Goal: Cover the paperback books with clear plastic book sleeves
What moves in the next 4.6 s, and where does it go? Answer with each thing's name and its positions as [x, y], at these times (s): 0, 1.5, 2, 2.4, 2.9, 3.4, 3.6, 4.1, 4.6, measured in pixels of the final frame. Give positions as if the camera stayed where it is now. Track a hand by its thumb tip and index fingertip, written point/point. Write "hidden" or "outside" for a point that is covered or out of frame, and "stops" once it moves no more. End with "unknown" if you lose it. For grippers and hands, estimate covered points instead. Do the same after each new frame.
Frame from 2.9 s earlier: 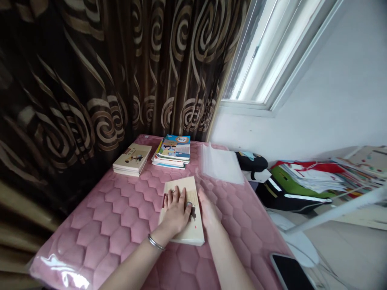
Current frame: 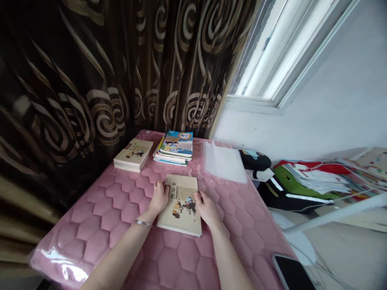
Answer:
left hand: [167, 187]/[167, 181] [169, 191]/[169, 196] [166, 196]/[164, 195] [167, 201]/[173, 191] [181, 187]/[179, 176] [167, 192]/[167, 181] [168, 191]/[167, 181] [167, 191]/[167, 181] [183, 211]/[181, 196]

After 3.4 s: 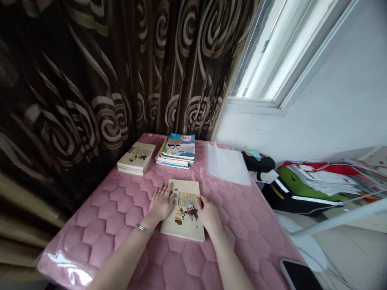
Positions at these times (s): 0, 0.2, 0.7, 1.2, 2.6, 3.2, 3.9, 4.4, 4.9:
left hand: [171, 195]/[170, 184] [171, 195]/[170, 184] [170, 194]/[170, 184] [187, 215]/[185, 199] [179, 190]/[180, 179] [173, 205]/[176, 192] [174, 205]/[175, 192] [171, 199]/[166, 197] [182, 201]/[175, 198]
right hand: [199, 199]/[197, 197] [190, 197]/[189, 188] [188, 190]/[190, 182] [189, 192]/[191, 183] [189, 223]/[189, 208] [176, 206]/[176, 194] [184, 219]/[186, 204] [187, 218]/[190, 205] [192, 215]/[195, 202]

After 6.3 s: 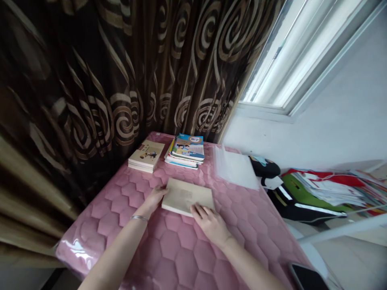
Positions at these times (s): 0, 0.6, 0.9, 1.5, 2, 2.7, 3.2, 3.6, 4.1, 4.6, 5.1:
beige illustrated paperback book: [188, 199] [190, 205] stops
clear plastic book sleeve: [188, 199] [194, 206] [195, 208] [194, 199] [192, 174] [190, 175] [193, 178] [197, 179] stops
left hand: [171, 189]/[169, 187] [166, 200]/[165, 188] [167, 200]/[170, 190] [166, 188]/[172, 185] [168, 189]/[169, 186] [169, 188]/[170, 184] [168, 187]/[170, 184] [179, 216]/[182, 204] [176, 221]/[182, 209] [181, 205]/[180, 209] [191, 225]/[194, 215]
right hand: [199, 216]/[188, 209] [198, 226]/[191, 216] [206, 227]/[198, 219] [215, 216]/[206, 215] [209, 163]/[207, 165] [208, 166]/[204, 161] [205, 230]/[199, 215] [208, 225]/[201, 215] [208, 225]/[201, 215] [209, 214]/[205, 217] [209, 195]/[205, 195]

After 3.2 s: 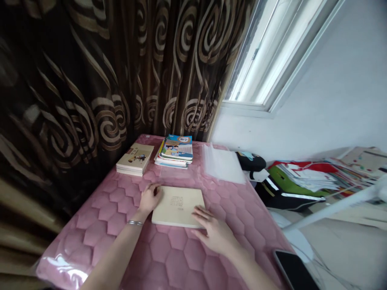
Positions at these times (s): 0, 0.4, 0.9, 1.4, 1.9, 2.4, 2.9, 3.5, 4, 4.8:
beige illustrated paperback book: [179, 206] [180, 206] [180, 206] [180, 206] [180, 208] [180, 207] [183, 209] [183, 221] stops
left hand: [159, 189]/[161, 186] [169, 217]/[172, 205] [167, 223]/[172, 210] [170, 207]/[170, 210] [181, 225]/[184, 215] [184, 223]/[191, 214] [186, 239]/[193, 226] [160, 196]/[162, 193] [166, 175]/[164, 174] [169, 192]/[166, 181]
right hand: [195, 229]/[190, 214] [198, 224]/[191, 215] [197, 224]/[191, 215] [198, 213]/[195, 215] [197, 194]/[194, 194] [193, 197]/[177, 193] [185, 192]/[175, 184] [174, 207]/[173, 191] [173, 210]/[172, 194] [174, 212]/[172, 198]

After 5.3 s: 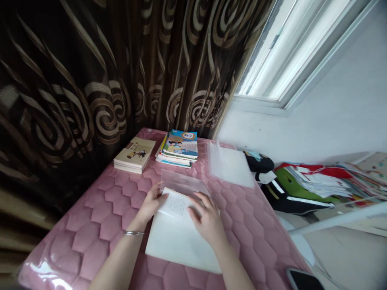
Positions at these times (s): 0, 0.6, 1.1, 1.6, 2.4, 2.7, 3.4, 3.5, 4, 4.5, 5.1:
right hand: [190, 207]/[188, 198] [205, 199]/[212, 189] [208, 198]/[212, 187] [207, 198]/[211, 188] [209, 201]/[215, 208] [209, 199]/[212, 197] [210, 199]/[214, 209] [211, 199]/[214, 209] [210, 198]/[213, 207] [210, 199]/[211, 195] [209, 198]/[210, 193]

